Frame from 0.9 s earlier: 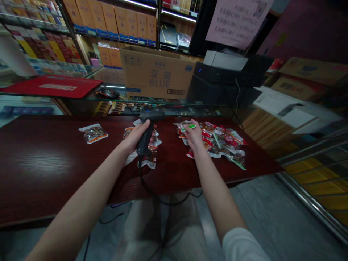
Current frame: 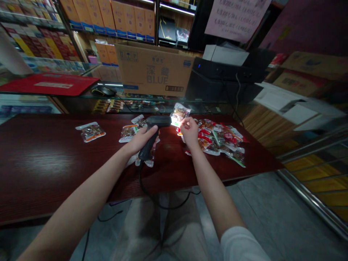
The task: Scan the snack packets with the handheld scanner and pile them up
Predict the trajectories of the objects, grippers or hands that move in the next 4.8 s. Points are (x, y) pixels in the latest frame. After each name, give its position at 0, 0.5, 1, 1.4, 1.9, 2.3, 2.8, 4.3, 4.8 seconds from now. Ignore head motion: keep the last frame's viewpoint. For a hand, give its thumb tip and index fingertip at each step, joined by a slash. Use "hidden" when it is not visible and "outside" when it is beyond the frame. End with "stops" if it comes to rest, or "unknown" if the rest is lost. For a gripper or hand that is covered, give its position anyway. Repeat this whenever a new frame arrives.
black handheld barcode scanner: (152, 133) (131, 124) (144, 130) (131, 124) (149, 135) (149, 133) (127, 129) (145, 128) (146, 130)
green-edged snack packet: (180, 115) (205, 126) (188, 133) stops
green-edged snack packet: (147, 134) (147, 134) (155, 134) (178, 125) (177, 128) (176, 128) (202, 130) stops
green-edged snack packet: hidden (142, 130) (142, 130) (142, 130) (142, 130) (142, 130) (142, 130) (178, 118) (177, 120)
left hand: (159, 125)/(158, 135) (141, 119)/(137, 124) (152, 127)/(152, 129) (139, 117)/(139, 124) (157, 125)/(157, 136) (156, 124)/(156, 135) (138, 115)/(136, 125) (151, 117)/(153, 129) (154, 121)/(155, 130)
right hand: (180, 124)/(182, 124) (207, 124)/(206, 121) (158, 137)/(163, 134) (175, 126)/(182, 124) (181, 124)/(182, 123) (181, 123)/(182, 123) (215, 121)/(229, 112) (178, 123)/(180, 127) (176, 126)/(177, 129)

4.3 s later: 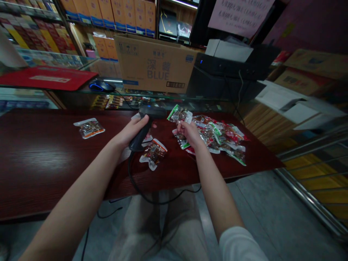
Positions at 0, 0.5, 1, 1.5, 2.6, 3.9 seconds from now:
black handheld barcode scanner: (145, 125) (147, 127) (149, 128) (147, 130) (152, 137) (150, 128)
green-edged snack packet: (180, 115) (179, 117) (182, 116) (187, 115) (199, 120) hidden
orange-edged snack packet: (154, 154) (154, 154) (154, 154) (154, 154) (154, 154) (188, 122)
left hand: (152, 114)/(154, 126) (156, 117)/(156, 127) (156, 119)/(159, 129) (155, 119)/(157, 131) (160, 125)/(161, 136) (154, 116)/(160, 126)
right hand: (180, 120)/(181, 124) (177, 123)/(178, 126) (179, 122)/(180, 126) (189, 118)/(189, 123) (204, 118)/(209, 109) (197, 116)/(199, 118)

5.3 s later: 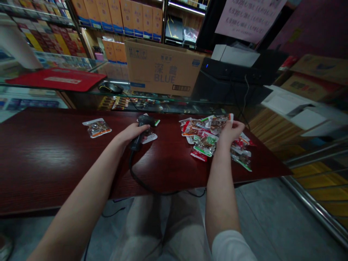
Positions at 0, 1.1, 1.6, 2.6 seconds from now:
black handheld barcode scanner: (141, 129) (137, 125) (152, 128) (162, 130)
orange-edged snack packet: (148, 136) (148, 136) (163, 131) (189, 124)
left hand: (150, 127)/(148, 128) (144, 116)/(142, 121) (156, 120)/(159, 124) (168, 123)/(170, 130)
right hand: (230, 122)/(234, 122) (158, 135)/(162, 136) (162, 138)/(173, 123) (179, 127)/(183, 119)

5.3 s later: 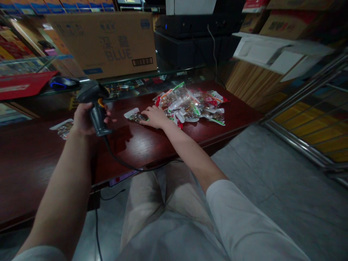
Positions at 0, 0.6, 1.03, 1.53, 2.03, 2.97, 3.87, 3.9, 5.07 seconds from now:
black handheld barcode scanner: (96, 105) (111, 111) (126, 114) (131, 118) (130, 116) hidden (121, 114) (125, 115) (109, 110)
green-edged snack packet: (136, 116) (153, 97) (157, 95) (156, 97) (156, 96) (180, 89) stops
orange-edged snack packet: (64, 129) (64, 129) (64, 129) (64, 129) (64, 129) (64, 129) (104, 116) (107, 116) (135, 112)
left hand: (96, 100)/(108, 107) (110, 99)/(120, 108) (129, 107)/(134, 117) (133, 107)/(140, 117) (129, 103)/(140, 113) unknown
right hand: (139, 122)/(142, 115) (151, 103)/(152, 94) (156, 99)/(158, 92) (157, 92)/(156, 93) (160, 89)/(158, 91) (182, 92)/(185, 82) (163, 92)/(159, 90) (162, 93)/(158, 91) (142, 118)/(141, 113)

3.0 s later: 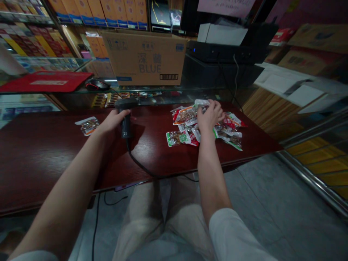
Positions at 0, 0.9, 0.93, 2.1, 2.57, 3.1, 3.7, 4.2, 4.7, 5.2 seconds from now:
black handheld barcode scanner: hidden (144, 122) (148, 123) (135, 117) (148, 124) (147, 124) (147, 123) (146, 123) (151, 123) (150, 120)
orange-edged snack packet: (88, 125) (127, 120) (130, 121) (154, 121) (167, 105) (167, 105) (169, 105) (176, 101) (198, 106) (183, 116)
right hand: (203, 110)/(208, 102) (187, 108)/(183, 105) (185, 109)/(182, 106) (160, 127)/(160, 122) (167, 115)/(172, 108) (166, 114)/(171, 104) (168, 115)/(173, 105) (178, 112)/(182, 101) (208, 112)/(210, 107) (201, 107)/(204, 104)

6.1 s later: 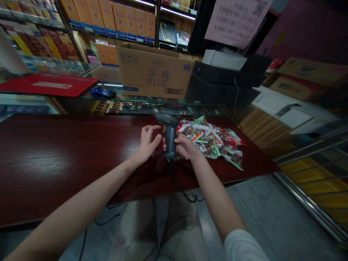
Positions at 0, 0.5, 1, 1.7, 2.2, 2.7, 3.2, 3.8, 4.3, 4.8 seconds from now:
black handheld barcode scanner: (170, 133) (214, 143) (201, 155) (192, 151) (186, 156) (184, 157) (194, 152) (211, 148) (209, 146) (206, 140)
green-labelled snack packet: (177, 153) (180, 153) (169, 138) (147, 136) (148, 137) (152, 138) (135, 137) (111, 138) stops
clear white-topped snack packet: hidden hidden hidden hidden hidden hidden hidden (186, 128) (186, 130) (176, 122)
left hand: (162, 135)/(161, 130) (178, 159)/(175, 141) (167, 141)/(164, 132) (139, 120)/(154, 126) (142, 122)/(151, 126) (145, 124)/(153, 125) (140, 129)/(129, 119) (137, 133)/(137, 127) (190, 138)/(181, 130) (173, 128)/(167, 122)
right hand: (173, 140)/(169, 135) (211, 148)/(211, 147) (197, 156)/(191, 152) (188, 153)/(183, 148) (183, 158)/(176, 155) (181, 159)/(176, 157) (191, 154)/(186, 150) (207, 149)/(203, 146) (208, 132)/(203, 134) (206, 139)/(198, 137)

